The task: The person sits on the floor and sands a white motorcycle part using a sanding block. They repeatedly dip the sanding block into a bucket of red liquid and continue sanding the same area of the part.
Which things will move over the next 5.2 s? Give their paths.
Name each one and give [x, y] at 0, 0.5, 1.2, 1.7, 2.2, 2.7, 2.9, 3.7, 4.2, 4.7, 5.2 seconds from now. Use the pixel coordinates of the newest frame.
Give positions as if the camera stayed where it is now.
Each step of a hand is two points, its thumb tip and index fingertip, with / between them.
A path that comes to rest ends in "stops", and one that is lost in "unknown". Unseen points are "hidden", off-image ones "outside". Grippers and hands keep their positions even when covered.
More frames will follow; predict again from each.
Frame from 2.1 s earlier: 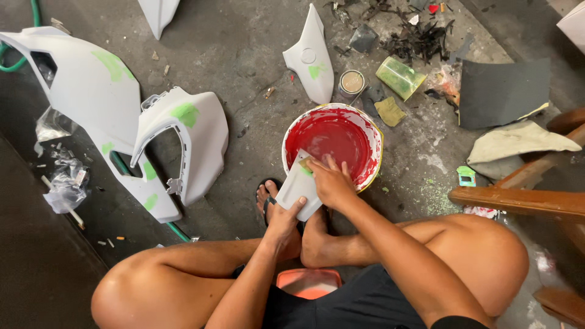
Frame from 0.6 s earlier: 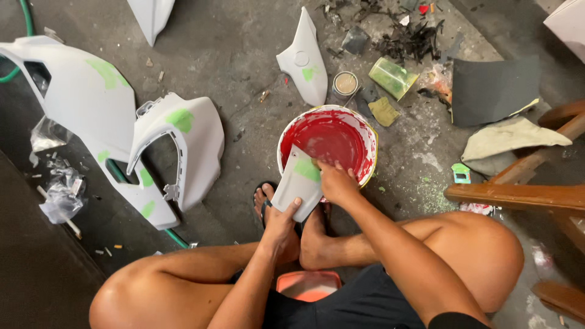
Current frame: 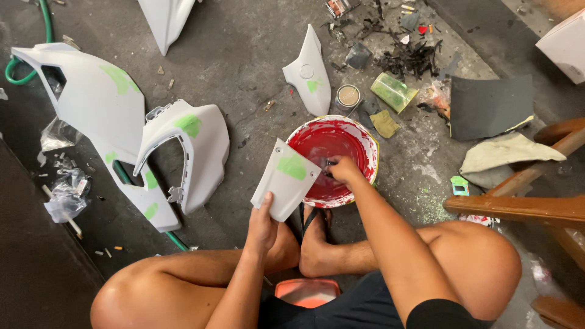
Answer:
small white plastic panel with green patch: [286, 180] [302, 186] [299, 196] [291, 194] [294, 194] [290, 193] [290, 193] [289, 194] [289, 193] [294, 188] [295, 183]
yellow and black sanding block: [328, 166] [329, 169] [307, 160] [297, 178] [315, 167] [294, 179] [296, 181] [299, 181] [297, 180] [310, 169] [332, 153]
left hand: [268, 196]/[274, 193] [296, 213]/[293, 201] [299, 209]/[297, 203] [291, 200]/[294, 204] [294, 201]/[294, 203] [296, 201]/[294, 201] [295, 201]/[294, 201] [297, 200]/[296, 202] [297, 200]/[296, 201] [297, 199]/[297, 197] [296, 193]/[297, 192]
right hand: [329, 167]/[330, 163] [331, 173]/[323, 163] [319, 175]/[309, 163] [310, 192]/[296, 183] [321, 179]/[308, 172] [305, 192]/[286, 185] [307, 195]/[289, 189] [311, 198]/[287, 183] [309, 197]/[286, 181] [326, 183]/[304, 173] [320, 164]/[323, 150]

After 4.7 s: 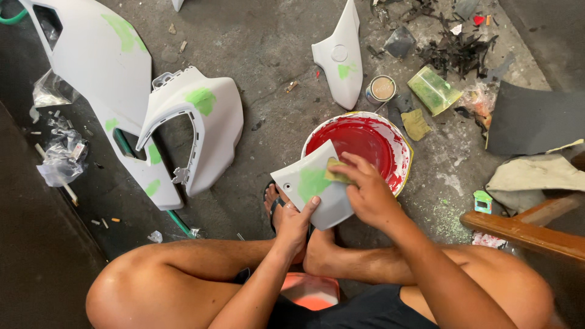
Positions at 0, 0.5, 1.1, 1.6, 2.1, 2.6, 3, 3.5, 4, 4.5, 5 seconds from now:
yellow and black sanding block: [337, 171] [369, 160] [372, 160] [359, 166] [350, 166] [351, 151] [346, 163] [323, 178] [317, 187] [326, 187] [324, 187]
left hand: [316, 200]/[316, 197] [320, 197]/[320, 196] [322, 199]/[323, 199] [310, 190]/[311, 193] [310, 188]/[308, 193] [315, 192]/[312, 193] [314, 192]/[310, 188] [316, 199]/[318, 194] [316, 203]/[318, 197] [309, 202]/[311, 198] [314, 204]/[312, 203]
right hand: [354, 189]/[330, 175] [354, 172]/[359, 155] [353, 174]/[360, 157] [343, 178]/[347, 159] [338, 177]/[342, 160] [354, 153]/[354, 148] [354, 165]/[353, 164] [336, 191]/[324, 176] [320, 198]/[312, 181] [324, 195]/[321, 171] [321, 192]/[328, 187]

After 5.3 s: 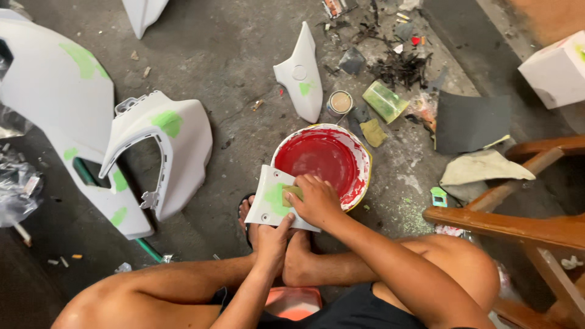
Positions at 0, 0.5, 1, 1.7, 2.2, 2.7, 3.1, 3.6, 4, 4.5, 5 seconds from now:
small white plastic panel with green patch: [281, 202] [282, 201] [281, 198] [281, 198] [280, 199] [279, 194] [279, 196] [280, 196] stops
yellow and black sanding block: [292, 196] [288, 192] [289, 189] [302, 180] [294, 191] hidden hidden hidden hidden hidden hidden
left hand: [291, 215]/[273, 209] [291, 216]/[280, 212] [292, 213]/[273, 208] [290, 214]/[284, 212] [288, 216]/[283, 213] [289, 212]/[286, 212] [289, 213]/[283, 211] [290, 211]/[283, 209] [264, 194]/[266, 204] [272, 199]/[256, 204] [276, 201]/[257, 203]
right hand: [289, 197]/[296, 189] [306, 209]/[288, 194] [299, 207]/[283, 191] [301, 203]/[285, 195] [299, 205]/[285, 196] [300, 207]/[285, 199] [305, 201]/[288, 190] [307, 205]/[288, 194] [302, 208]/[284, 197] [299, 208]/[283, 193] [298, 205]/[283, 190]

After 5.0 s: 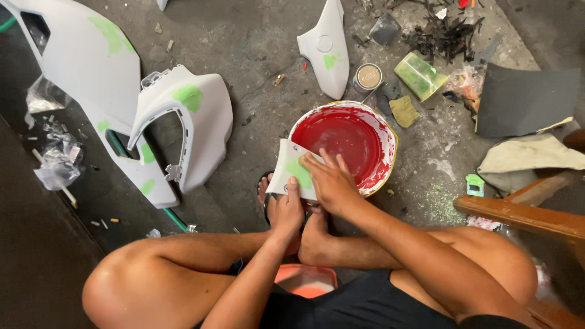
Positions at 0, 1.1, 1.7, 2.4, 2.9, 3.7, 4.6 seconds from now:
left hand: [293, 181]/[276, 182] [297, 183]/[288, 185] [295, 182]/[278, 181] [297, 179]/[276, 178] [295, 179]/[279, 179] [295, 178]/[274, 175] [296, 179]/[273, 176]

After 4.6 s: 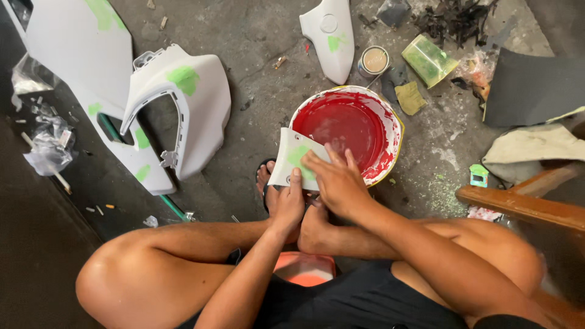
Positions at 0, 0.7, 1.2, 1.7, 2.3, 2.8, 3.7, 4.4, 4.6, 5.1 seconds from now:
small white plastic panel with green patch: [303, 162] [301, 161] [300, 162] [302, 160] [305, 166] [299, 165] [310, 176] [318, 176] [323, 169] [331, 158]
yellow and black sanding block: hidden hidden hidden hidden hidden hidden [312, 149] [352, 143] [343, 127] [353, 126]
left hand: [296, 168]/[273, 165] [292, 166]/[275, 163] [296, 170]/[273, 167] [297, 175]/[293, 183] [315, 187]/[315, 192] [317, 189]/[311, 191] [318, 183]/[310, 175] [318, 184]/[312, 171] [324, 176]/[319, 164] [327, 147]/[321, 142]
right hand: [317, 177]/[304, 161] [317, 176]/[304, 160] [313, 174]/[301, 161] [316, 173]/[304, 160] [314, 167]/[299, 155] [316, 177]/[297, 167] [327, 164]/[310, 150] [354, 140]/[353, 134] [353, 133]/[349, 121] [357, 133]/[358, 126]

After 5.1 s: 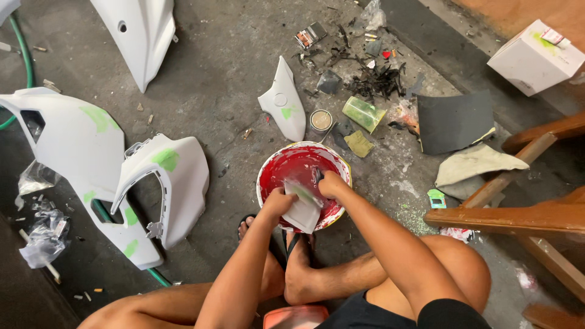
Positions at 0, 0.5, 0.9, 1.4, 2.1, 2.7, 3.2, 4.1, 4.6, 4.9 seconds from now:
yellow and black sanding block: [319, 176] [315, 178] [311, 175] [313, 167] [315, 168] [316, 165] [304, 176] [309, 171] [314, 172] [305, 179]
right hand: [322, 181]/[323, 176] [320, 181]/[318, 174] [319, 177]/[316, 175] [320, 170]/[319, 167] [320, 173]/[320, 170] [321, 167]/[323, 165] [309, 176]/[313, 171] stops

